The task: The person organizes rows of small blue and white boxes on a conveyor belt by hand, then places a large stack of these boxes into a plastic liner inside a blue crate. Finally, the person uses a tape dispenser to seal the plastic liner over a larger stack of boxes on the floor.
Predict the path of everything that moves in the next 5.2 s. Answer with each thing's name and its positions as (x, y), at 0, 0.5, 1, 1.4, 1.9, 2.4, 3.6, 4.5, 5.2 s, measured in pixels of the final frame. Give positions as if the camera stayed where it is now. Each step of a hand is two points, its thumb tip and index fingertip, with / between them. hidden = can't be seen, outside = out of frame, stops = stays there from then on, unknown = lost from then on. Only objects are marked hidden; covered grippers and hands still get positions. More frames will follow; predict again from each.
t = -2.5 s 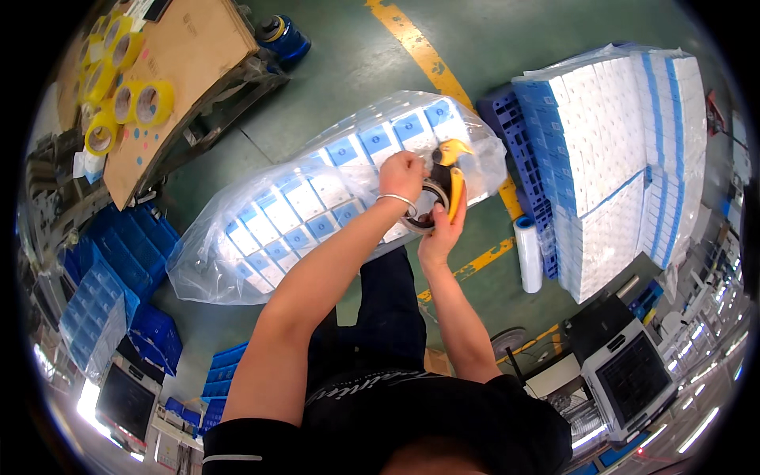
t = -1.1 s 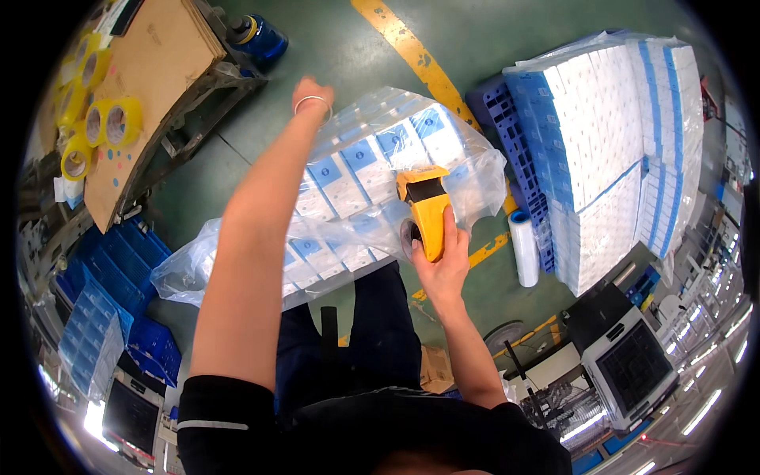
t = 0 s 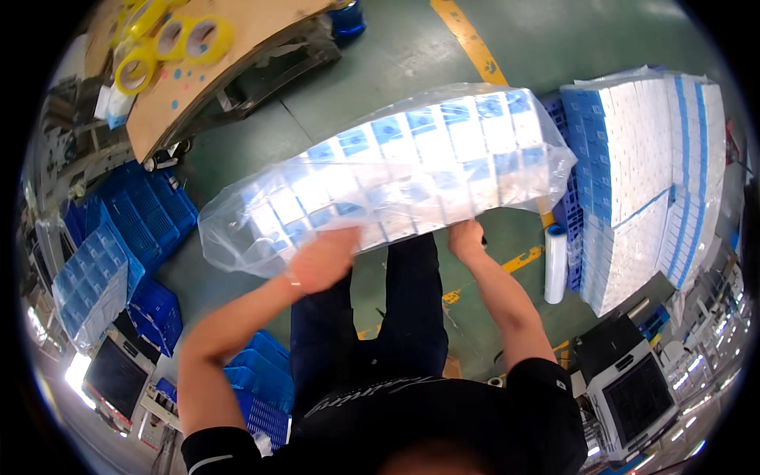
yellow and black tape dispenser: hidden (367, 157) (339, 217) (313, 277) (357, 316) (348, 294) (535, 174) (409, 50) outside
plastic-wrapped stack of blue and white boxes: (392, 176) (379, 187) (365, 204) (326, 215) (364, 196) (346, 203) (397, 176) (384, 175) (384, 175)
empty cardboard tape core: hidden hidden hidden (334, 307) (354, 313) (367, 317) hidden (418, 111) (165, 107)
left hand: (342, 263)/(358, 241) (319, 248)/(318, 225) (289, 254)/(289, 242) (259, 309)/(255, 310) (282, 262)/(281, 242) (283, 246)/(269, 228) (449, 181)/(446, 180) (373, 139)/(356, 115) (154, 110)/(155, 111)
right hand: (452, 236)/(457, 224) (372, 179)/(395, 136) (393, 246)/(400, 226) (315, 305)/(325, 256) (356, 325)/(364, 297) (354, 304)/(366, 276) (573, 192)/(536, 171) (448, 87)/(438, 42) outside

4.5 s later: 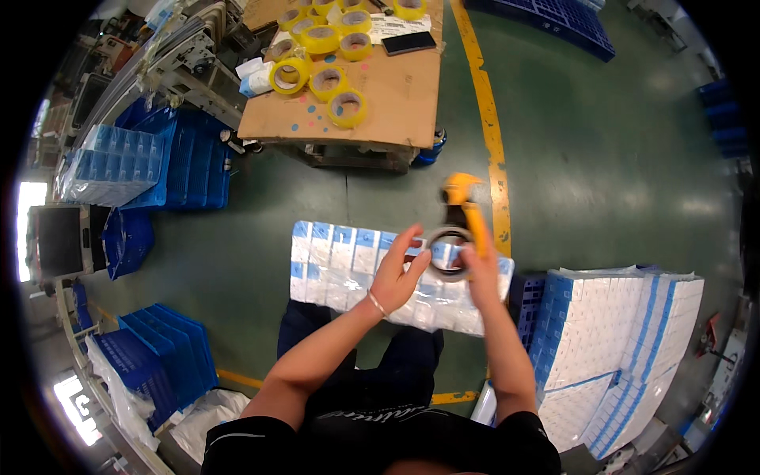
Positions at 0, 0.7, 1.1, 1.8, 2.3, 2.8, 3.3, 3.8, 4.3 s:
yellow and black tape dispenser: (463, 220) (407, 97) (399, 80) (399, 80) (399, 80) (407, 82) (407, 89) (328, 100) (405, 35)
empty cardboard tape core: (448, 253) (296, 115) stops
yellow tape roll: (347, 108) (347, 108) (350, 106) (381, 111) (397, 99) (402, 101) (398, 107) (312, 140) (382, 80)
left hand: (419, 254)/(418, 236) (290, 111)/(288, 111) (307, 124)/(299, 126) (357, 102)/(354, 104) (382, 99)/(382, 99) (383, 101)/(381, 104) (381, 99)/(381, 101) (368, 16)/(367, 21) (289, 245)/(290, 249)
right hand: (469, 249)/(480, 222) (416, 102)/(422, 95) (371, 112)/(381, 104) (401, 137)/(403, 139) (413, 105)/(423, 100) (410, 96)/(421, 88) (411, 112)/(423, 100) (321, 129)/(320, 127) (385, 71)/(391, 64)

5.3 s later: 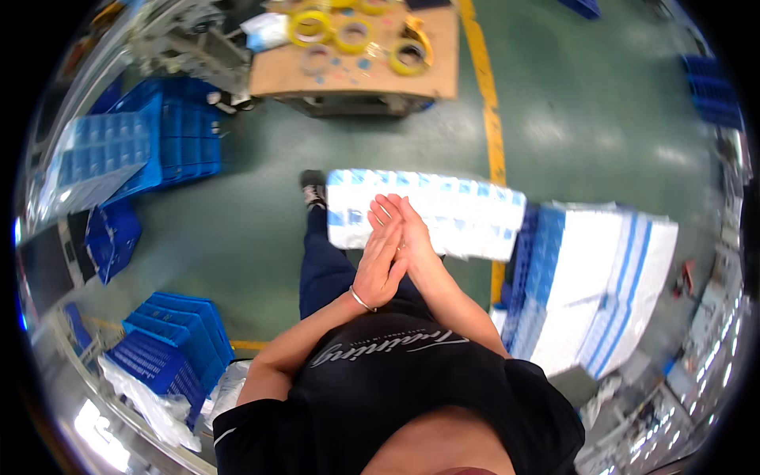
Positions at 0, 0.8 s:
left hand: (400, 250)/(395, 221) (368, 265)/(362, 248)
right hand: (401, 197)/(384, 198) (428, 251)/(430, 241)

